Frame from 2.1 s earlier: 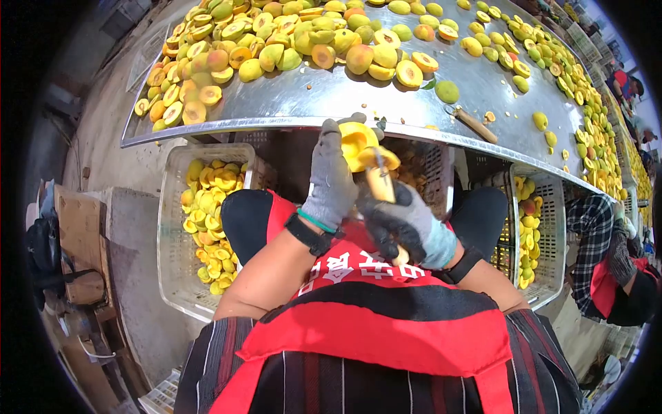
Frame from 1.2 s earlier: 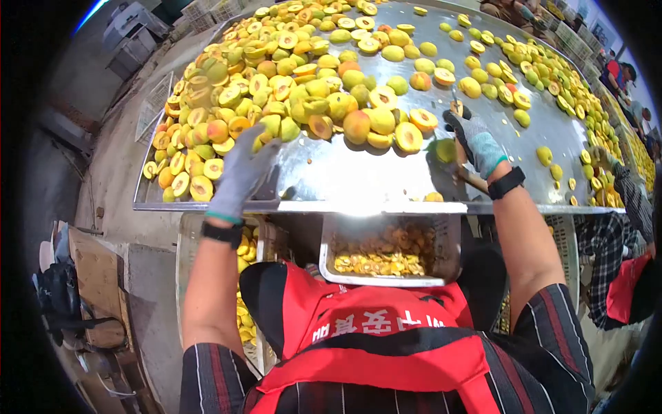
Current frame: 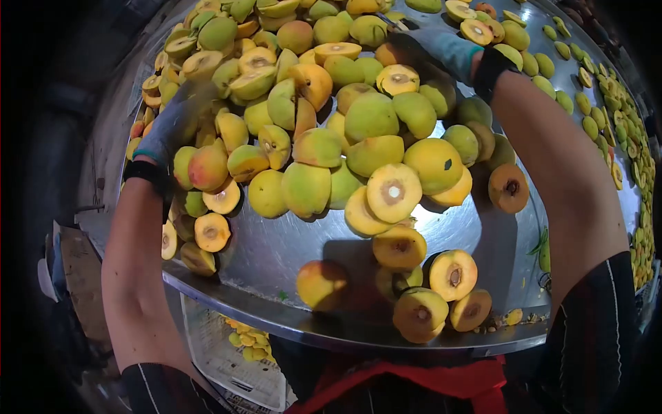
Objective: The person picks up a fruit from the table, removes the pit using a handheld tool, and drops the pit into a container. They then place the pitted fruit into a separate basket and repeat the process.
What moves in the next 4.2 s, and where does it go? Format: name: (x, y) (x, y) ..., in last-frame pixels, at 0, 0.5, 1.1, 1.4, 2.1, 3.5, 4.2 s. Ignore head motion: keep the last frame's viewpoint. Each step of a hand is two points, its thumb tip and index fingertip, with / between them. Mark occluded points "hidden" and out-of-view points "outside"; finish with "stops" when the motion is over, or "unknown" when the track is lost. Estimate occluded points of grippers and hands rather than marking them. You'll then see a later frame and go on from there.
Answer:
pitting tool with light wooden handle: (398, 28) (353, 93) (525, 228) (541, 306) stops
pitting tool with brown wooden handle: (556, 292) (556, 292) (556, 292) (562, 306) (577, 348) outside outside
bunch of peach halves: (336, 140) (354, 206) (422, 231) (417, 193) stops
greenish peach half: hidden (307, 96) (454, 270) outside outside outside outside
large yellow peach half: (393, 193) (420, 259) (449, 321) (454, 325) stops
left hand: (206, 94)/(209, 80) (309, 134)/(310, 83) (447, 324)/(472, 224) outside outside outside outside
right hand: (394, 40)/(398, 47) (357, 108)/(363, 94) (527, 272)/(521, 220) (536, 332)/(543, 304) (584, 342)/(584, 332) outside outside

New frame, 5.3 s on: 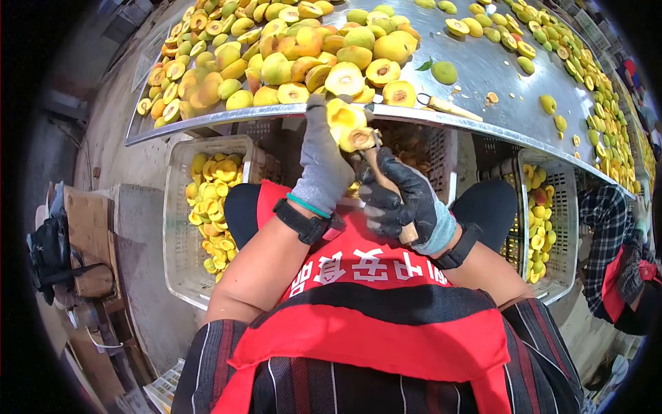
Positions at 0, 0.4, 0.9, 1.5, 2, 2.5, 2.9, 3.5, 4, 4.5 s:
pitting tool with brown wooden handle: (387, 188) (406, 172) (415, 188) (407, 151) (387, 158) (371, 173) (377, 183) (400, 201) (399, 198) (407, 195)
greenish peach half: (345, 122) (237, 154) hidden hidden hidden hidden hidden hidden hidden hidden
large yellow peach half: (344, 80) (344, 80) (354, 77) (368, 113) (360, 136) (369, 140) (371, 139) (374, 147) (379, 141) (383, 139)
left hand: (320, 98)/(354, 102) (253, 152)/(240, 131) (355, 86)/(337, 54) (357, 112)/(359, 98) (325, 110)/(361, 100) (363, 124)/(367, 110) (377, 133)/(376, 115) (368, 111)/(394, 125) (376, 117)/(389, 117) (375, 114)/(385, 107)
right hand: (389, 154)/(369, 174) (397, 167)/(392, 176) (426, 145)/(397, 172) (395, 148)/(386, 136) (379, 174)/(381, 164) (358, 187)/(366, 174) (360, 190)/(360, 186) (376, 183)/(377, 207) (381, 164)/(378, 193) (390, 162)/(390, 185)

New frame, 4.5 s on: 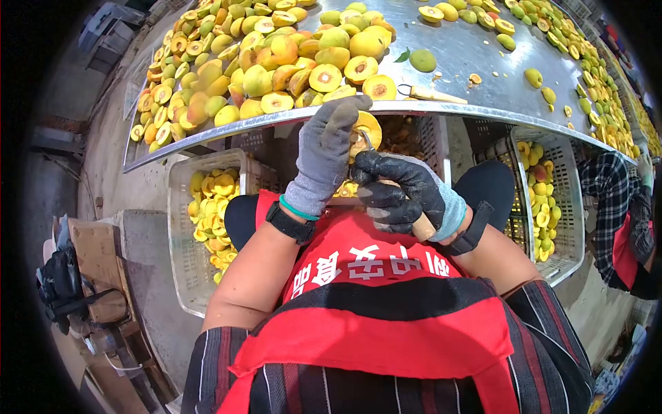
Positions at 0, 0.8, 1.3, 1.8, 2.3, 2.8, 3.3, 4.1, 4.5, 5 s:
pitting tool with brown wooden handle: (390, 186) (397, 189) (397, 190) (386, 206) (387, 206) (400, 195) (388, 214) (399, 218) (400, 211) (392, 225)
large yellow peach half: (362, 135) (373, 132) (365, 143) (368, 146) (368, 152) (371, 154) (373, 154) (368, 166) (371, 167) (373, 171)
left hand: (349, 111)/(361, 103) (348, 124)/(370, 107) (338, 128)/(361, 106) (351, 129)/(368, 111) (346, 127)/(374, 119) (355, 135)/(378, 124) (366, 143)/(368, 123) (364, 157)/(378, 135) (352, 147)/(381, 133) (356, 147)/(384, 139)
right hand: (369, 156)/(371, 179) (386, 157)/(378, 180) (383, 160)/(381, 185) (373, 172)/(368, 196) (375, 174)/(378, 204) (387, 169)/(385, 190) (371, 186)/(376, 213) (378, 190)/(377, 217) (386, 182)/(383, 209) (376, 196)/(376, 229)

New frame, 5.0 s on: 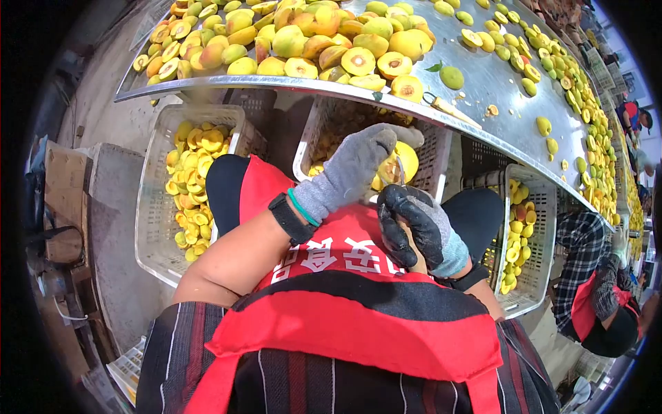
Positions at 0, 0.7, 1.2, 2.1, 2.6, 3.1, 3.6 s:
pitting tool with brown wooden handle: (405, 223) (420, 170) (415, 172) (421, 167) (418, 168) (417, 167) (415, 158)
large yellow peach half: (397, 165) (361, 138) hidden hidden hidden hidden hidden
yellow peach half: (407, 89) (407, 89) (407, 89) (414, 92) (395, 111) (380, 115) (398, 131)
left hand: (393, 135)/(413, 138) (328, 93)/(374, 111) (188, 116)/(188, 94) (410, 93)/(409, 76) (402, 116)/(396, 89) (385, 112)/(389, 102) (383, 104)/(401, 99)
right hand: (398, 189)/(387, 223) (410, 173)/(406, 163) (414, 140)/(402, 166) (428, 146)/(407, 156) (429, 142)/(405, 157) (409, 155)/(402, 168) (407, 169)/(403, 165)

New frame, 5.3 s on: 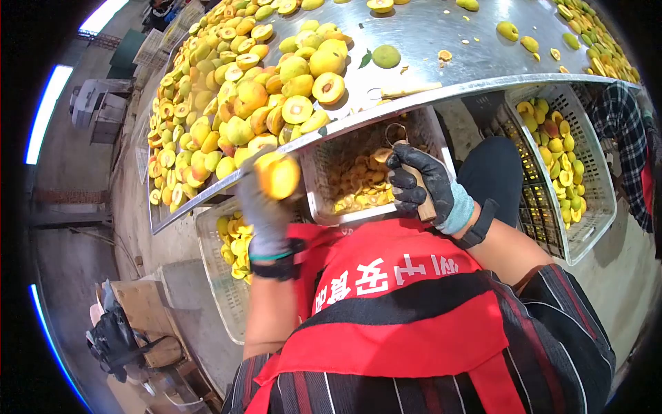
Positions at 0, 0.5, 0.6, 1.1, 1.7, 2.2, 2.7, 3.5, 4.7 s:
pitting tool with brown wooden handle: (413, 176) (400, 186) (403, 187) (378, 162) (357, 173) (346, 199) (350, 189) (370, 210) (394, 178)
yellow peach half: (297, 110) (297, 107) (304, 106) (307, 133) (325, 159) (332, 175) (333, 172) (342, 159) hidden
yellow peach half: (316, 121) (316, 121) (316, 121) (316, 121) (316, 121) (316, 121) (316, 121) (316, 121) (332, 107)
left hand: (262, 168)/(272, 153) (298, 116)/(280, 99) (309, 114)/(291, 99) (307, 130)/(307, 113) (296, 147)/(319, 121) (323, 155)/(341, 152) (320, 151)/(332, 147) (321, 139)/(345, 130) (340, 108)/(329, 106)
right hand: (403, 148)/(392, 163) (390, 164)/(381, 178) (393, 164)/(383, 179) (373, 168)/(368, 170) (355, 183)/(365, 177) (347, 214)/(357, 193) (343, 204)/(344, 194) (344, 193)/(348, 213) (391, 142)/(373, 168)

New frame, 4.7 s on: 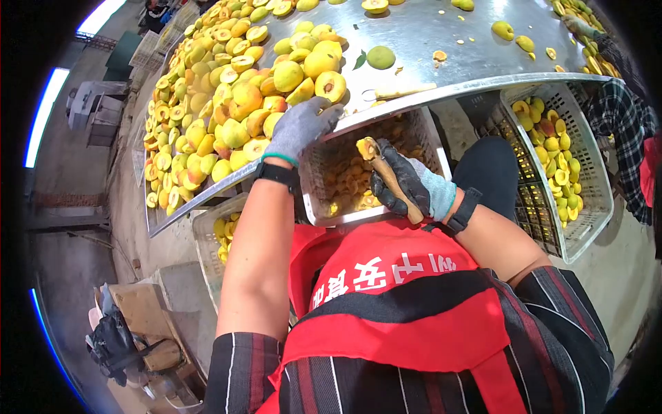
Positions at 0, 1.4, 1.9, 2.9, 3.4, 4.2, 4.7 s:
pitting tool with brown wooden handle: (389, 180) (340, 181) (338, 200) (357, 219) (400, 186) (390, 191) (342, 173)
yellow peach half: (326, 110) (316, 170) (323, 180) (325, 166) (216, 212) hidden hidden
orange-yellow peach half: hidden hidden hidden hidden hidden (271, 109) (308, 158)
left hand: (334, 110)/(324, 108) (292, 162)/(310, 140) (311, 162)/(330, 155) (292, 147)/(332, 142) (198, 199)/(209, 184) (272, 106)/(271, 103) (281, 153)/(309, 144)
right hand: (386, 144)/(368, 170) (330, 199)/(341, 196) (329, 216)/(337, 215) (332, 211)/(346, 231) (387, 159)/(376, 177) (369, 166)/(366, 180) (329, 186)/(339, 178)

